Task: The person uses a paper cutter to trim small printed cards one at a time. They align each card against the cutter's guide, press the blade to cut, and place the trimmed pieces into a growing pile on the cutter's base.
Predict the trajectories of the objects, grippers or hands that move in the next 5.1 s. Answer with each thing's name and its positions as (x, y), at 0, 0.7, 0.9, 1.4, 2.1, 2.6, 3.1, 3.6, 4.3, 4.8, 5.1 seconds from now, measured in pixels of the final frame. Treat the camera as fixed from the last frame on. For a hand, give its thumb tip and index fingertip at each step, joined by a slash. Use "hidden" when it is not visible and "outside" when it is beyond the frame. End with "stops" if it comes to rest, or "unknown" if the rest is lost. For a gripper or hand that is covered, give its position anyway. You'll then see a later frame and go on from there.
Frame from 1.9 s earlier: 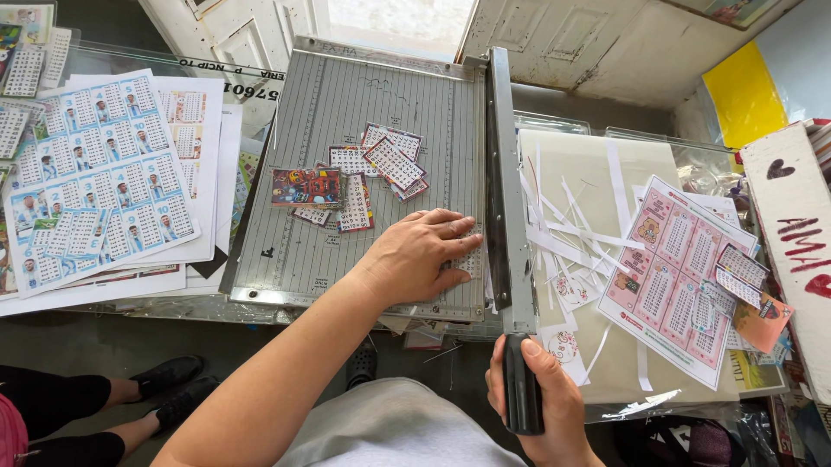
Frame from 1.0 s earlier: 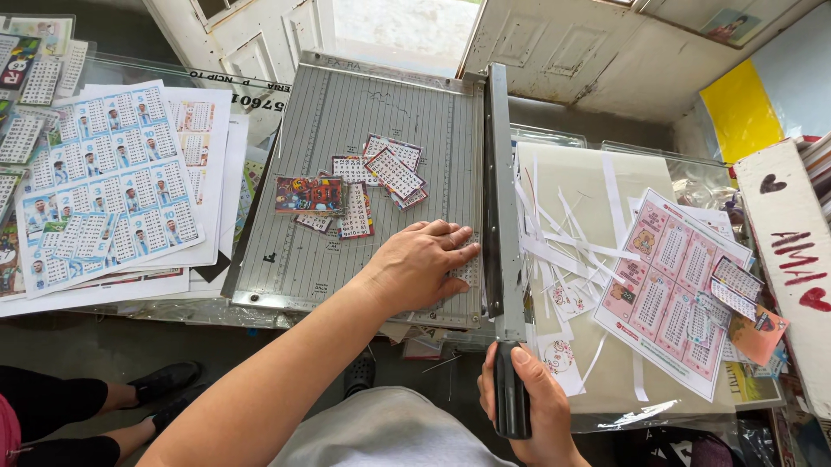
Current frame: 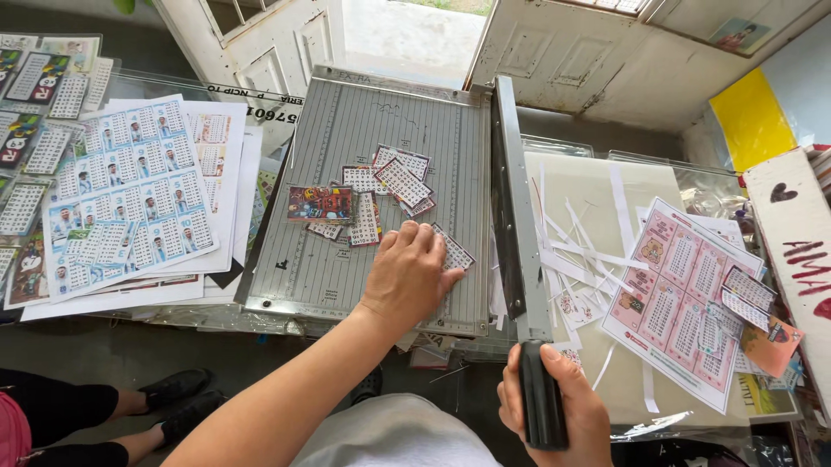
white number-grid card with red border: (448, 250) (463, 264) (469, 266) (469, 266) (468, 269) (470, 269) (462, 256) (468, 268) stops
left hand: (464, 274)/(437, 244) (467, 274)/(471, 267) (476, 282)/(478, 256) (473, 282)/(477, 257) (472, 277)/(482, 261) (470, 278)/(481, 262) (477, 278)/(463, 238) (464, 290)/(466, 255) (466, 299)/(476, 252) (471, 299)/(483, 254) (469, 297)/(483, 253)
right hand: (547, 351)/(510, 368) (536, 353)/(503, 370) (529, 354)/(497, 371) (527, 355)/(495, 368) (524, 357)/(493, 370) (519, 360)/(489, 369) (539, 352)/(506, 367) (537, 351)/(502, 369) (527, 354)/(493, 369) stops

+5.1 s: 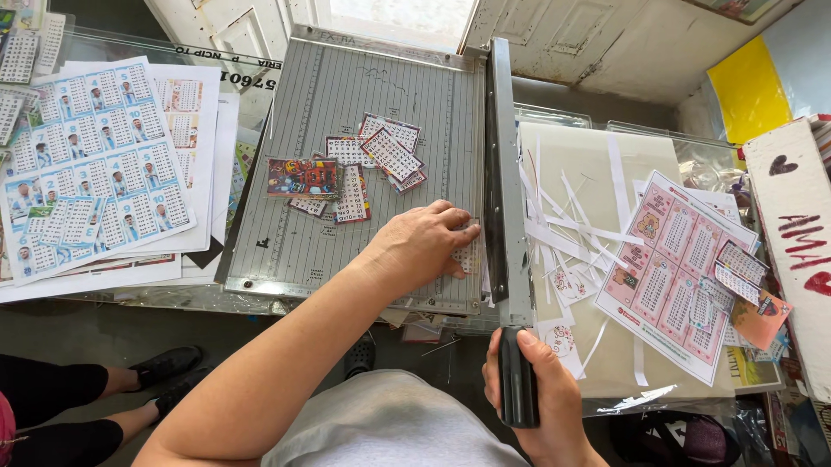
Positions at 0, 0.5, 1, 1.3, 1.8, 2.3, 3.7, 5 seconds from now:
white number-grid card with red border: (465, 246) (466, 247) (465, 246) (466, 247) (444, 256) (399, 175) stops
colorful red and blue cartoon card: (303, 178) (303, 178) (303, 178) (303, 178) (303, 178) (307, 180) (457, 246) (459, 248)
left hand: (463, 274)/(477, 229) (466, 276)/(478, 230) (463, 275)/(478, 231) (463, 275)/(478, 231) (445, 284)/(449, 216) (319, 166)/(269, 122) (465, 269)/(464, 252) (461, 264)/(475, 248)
right hand: (522, 334)/(487, 347) (523, 335)/(489, 348) (521, 338)/(488, 351) (505, 339)/(476, 350) (505, 339)/(475, 345) (502, 339)/(473, 349) (531, 334)/(493, 351) (519, 337)/(485, 351)

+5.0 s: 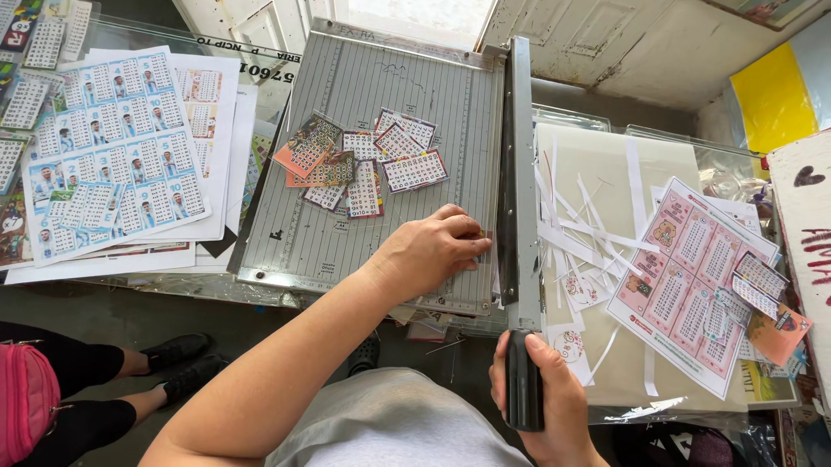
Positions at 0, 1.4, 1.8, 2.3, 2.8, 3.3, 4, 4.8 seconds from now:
left hand: (474, 262)/(489, 247) (482, 260)/(464, 237) (463, 264)/(480, 230) (478, 278)/(473, 237) (477, 274)/(488, 229) (482, 273)/(488, 230) (477, 276)/(487, 233) (472, 268)/(467, 242)
right hand: (531, 338)/(494, 350) (542, 338)/(506, 350) (552, 333)/(510, 350) (539, 337)/(501, 351) (537, 338)/(500, 351) (537, 338)/(498, 351) (527, 341)/(492, 350) (539, 336)/(502, 352)

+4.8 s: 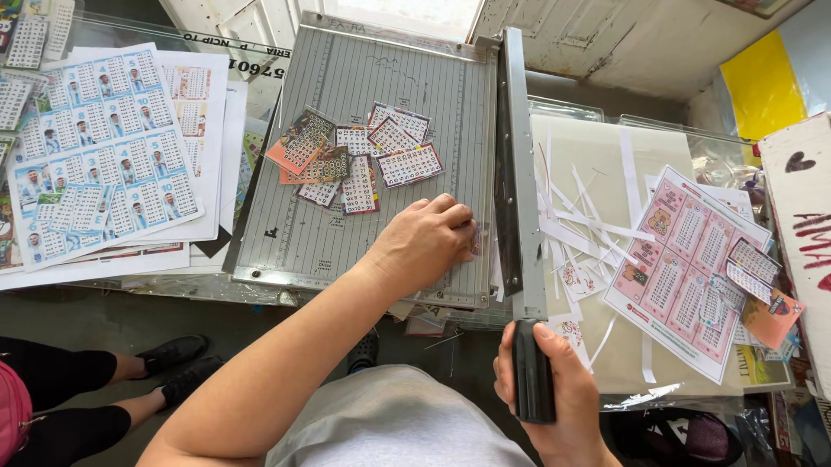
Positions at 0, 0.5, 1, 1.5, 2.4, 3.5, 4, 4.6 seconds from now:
left hand: (469, 261)/(464, 235) (472, 254)/(467, 237) (474, 252)/(480, 233) (475, 252)/(473, 232) (474, 273)/(463, 235) (475, 273)/(484, 234) stops

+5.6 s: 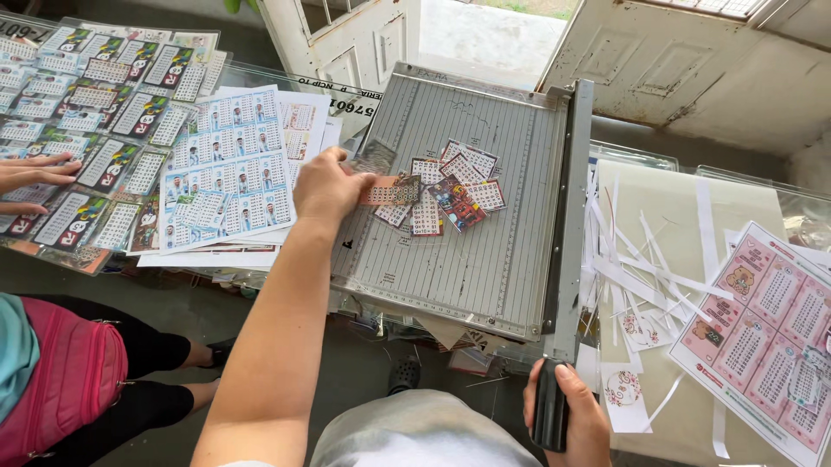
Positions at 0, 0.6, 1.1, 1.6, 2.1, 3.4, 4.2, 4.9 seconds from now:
paper cutter blade arm with black handle: (570, 266) (588, 261) (585, 264) (579, 265) (579, 267) (584, 263) (580, 266) (579, 267)
orange and dark number-grid card: (367, 163) (503, 275) (523, 275) stops
left hand: (381, 180)/(346, 164) (498, 260)/(502, 255) (527, 289)/(532, 274) (527, 288)/(530, 273) (527, 287)/(547, 273) (525, 306)/(530, 259) (518, 306)/(542, 269) (521, 307)/(544, 269)
right hand: (562, 369)/(530, 376) (603, 363)/(559, 372) (592, 365)/(549, 374) (582, 367)/(541, 374) (578, 369)/(542, 375) (593, 363)/(552, 375) (581, 368)/(543, 376) (580, 368)/(544, 374)

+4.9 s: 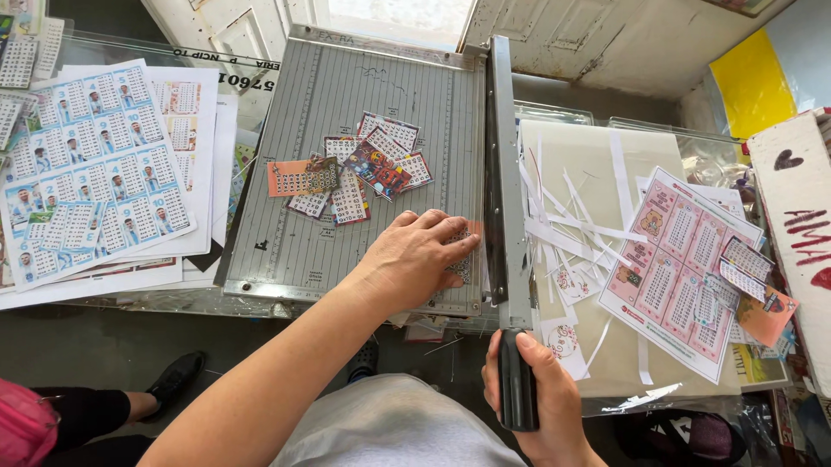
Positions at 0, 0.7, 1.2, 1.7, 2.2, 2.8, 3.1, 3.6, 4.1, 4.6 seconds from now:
left hand: (460, 282)/(478, 241) (459, 284)/(477, 240) (458, 283)/(476, 241) (440, 282)/(467, 241) (459, 280)/(461, 256) (457, 264)/(475, 253) (455, 265)/(475, 251) (459, 267)/(475, 249) (452, 265)/(474, 248) (450, 265)/(475, 248)
right hand: (521, 336)/(488, 348) (521, 339)/(487, 349) (503, 342)/(479, 347) (534, 335)/(499, 352) (529, 335)/(495, 351) (523, 336)/(487, 352) (520, 337)/(486, 352) (520, 337)/(487, 351) (518, 337)/(486, 350) (505, 338)/(476, 349)

